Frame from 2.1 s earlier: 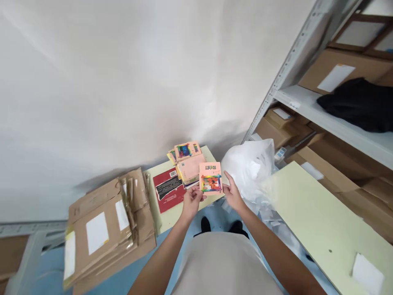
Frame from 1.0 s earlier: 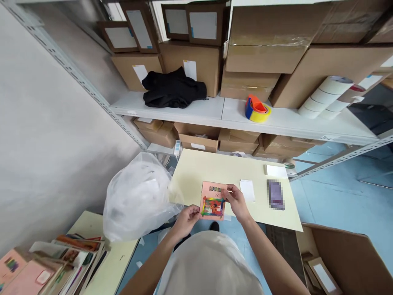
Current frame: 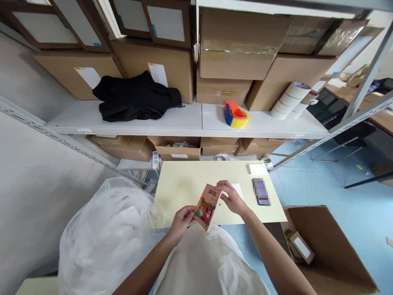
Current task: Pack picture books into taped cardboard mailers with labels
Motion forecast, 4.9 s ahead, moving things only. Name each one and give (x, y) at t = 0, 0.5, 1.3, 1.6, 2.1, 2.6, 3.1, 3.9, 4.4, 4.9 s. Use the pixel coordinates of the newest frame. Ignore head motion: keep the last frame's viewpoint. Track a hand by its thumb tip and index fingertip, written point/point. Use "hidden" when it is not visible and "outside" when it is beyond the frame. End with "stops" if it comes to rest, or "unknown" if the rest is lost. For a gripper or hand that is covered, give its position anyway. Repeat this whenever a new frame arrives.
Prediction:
pink picture book: (208, 206) (212, 195) (216, 196) (214, 195) (215, 200) (215, 197) (214, 192) (178, 181) (170, 174) (170, 174)
left hand: (196, 211)/(198, 210) (201, 204)/(200, 205) (205, 206)/(207, 206) (201, 208)/(204, 205) (207, 212)/(205, 208) (205, 208)/(207, 208) (203, 204)/(208, 203) (170, 188)/(171, 185) (162, 181)/(165, 178) (162, 180)/(163, 176)
right hand: (220, 194)/(215, 189) (221, 183)/(215, 180) (228, 184)/(224, 180) (230, 180)/(224, 177) (225, 184)/(221, 181) (219, 181)/(213, 179) (221, 176)/(219, 173) (181, 179)/(182, 177) (174, 175)/(174, 173) (177, 177)/(179, 174)

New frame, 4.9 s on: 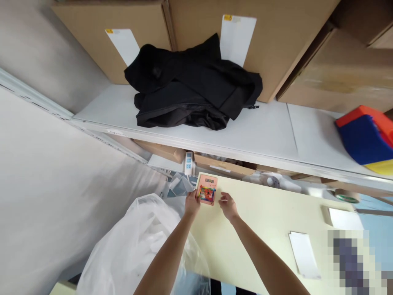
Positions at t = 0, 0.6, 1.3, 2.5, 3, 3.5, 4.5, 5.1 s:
orange and blue tape dispenser: (368, 141) (368, 141) (369, 141) (285, 255) stops
left hand: (197, 198)/(199, 192) (287, 219)/(290, 217) outside/(374, 137) (290, 278)/(273, 248) (285, 291)/(270, 269) outside outside (157, 273)/(146, 259)
right hand: (219, 201)/(220, 195) outside unknown

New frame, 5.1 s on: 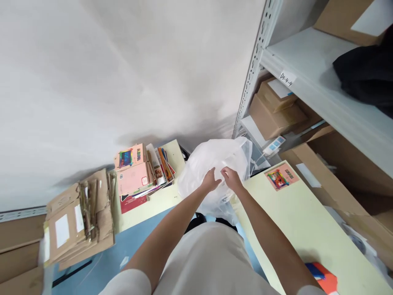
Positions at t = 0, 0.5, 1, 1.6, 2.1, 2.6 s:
white foam wrapping sheet: hidden (224, 174) (223, 180) (285, 260) (282, 233) (273, 225)
left hand: (220, 181)/(216, 169) (215, 179)/(221, 173) (214, 185)/(205, 163) (238, 180)/(243, 180) (261, 176)/(260, 175) (256, 222)/(268, 216)
right hand: (223, 173)/(220, 174) (220, 182)/(229, 169) (240, 187)/(233, 183) outside (323, 291)/(341, 294) (287, 258)/(310, 258)

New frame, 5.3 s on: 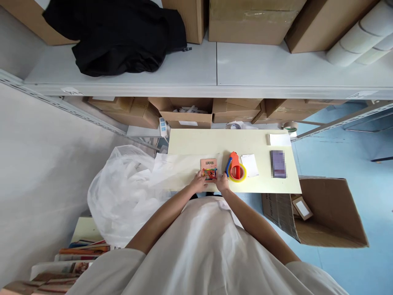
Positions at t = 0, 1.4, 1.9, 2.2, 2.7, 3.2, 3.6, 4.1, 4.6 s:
white foam wrapping sheet: (187, 172) (197, 165) (201, 167) (204, 170) (201, 168) (201, 169) (204, 167) (198, 168) (188, 152)
left hand: (207, 187)/(209, 178) (206, 168)/(204, 165) (206, 167)/(206, 173) (210, 169)/(216, 177) (194, 166)/(204, 170) (202, 175)/(200, 173) (203, 168)/(208, 174) (191, 172)/(194, 175) (181, 159)/(185, 161)

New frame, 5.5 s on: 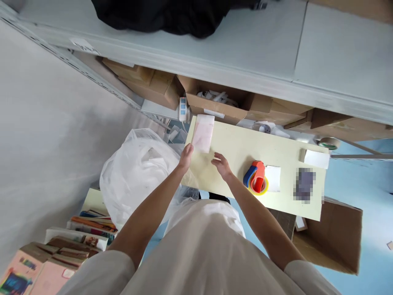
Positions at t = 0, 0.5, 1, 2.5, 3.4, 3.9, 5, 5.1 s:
left hand: (191, 146)/(193, 144) (192, 190)/(188, 179) (150, 264)/(148, 249) outside outside outside (182, 259)/(191, 256) (194, 256)/(201, 261)
right hand: (212, 161)/(214, 153) (221, 185)/(220, 178) (170, 230)/(172, 218) outside outside outside (262, 262)/(262, 260) (287, 273)/(289, 271)

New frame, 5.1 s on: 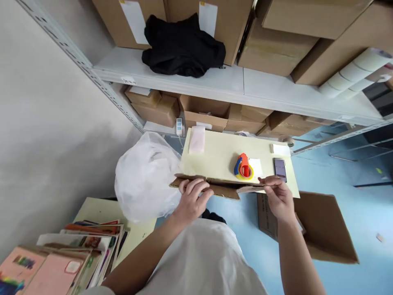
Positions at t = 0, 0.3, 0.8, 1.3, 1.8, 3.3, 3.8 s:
cardboard mailer with white labels: (220, 187) (225, 164) (224, 157) (223, 157) (224, 157) (221, 157) (219, 160)
left hand: (205, 192)/(211, 195) (210, 174)/(215, 180) (225, 171)/(227, 174) (209, 157)/(203, 147) (209, 158)/(209, 155) (206, 156)/(208, 146) (207, 160)/(208, 148)
right hand: (265, 186)/(266, 185) (256, 165)/(265, 163) (242, 154)/(240, 143) (237, 153)/(244, 138) (239, 172)/(238, 160) (233, 161)/(232, 152) (232, 163)/(232, 155)

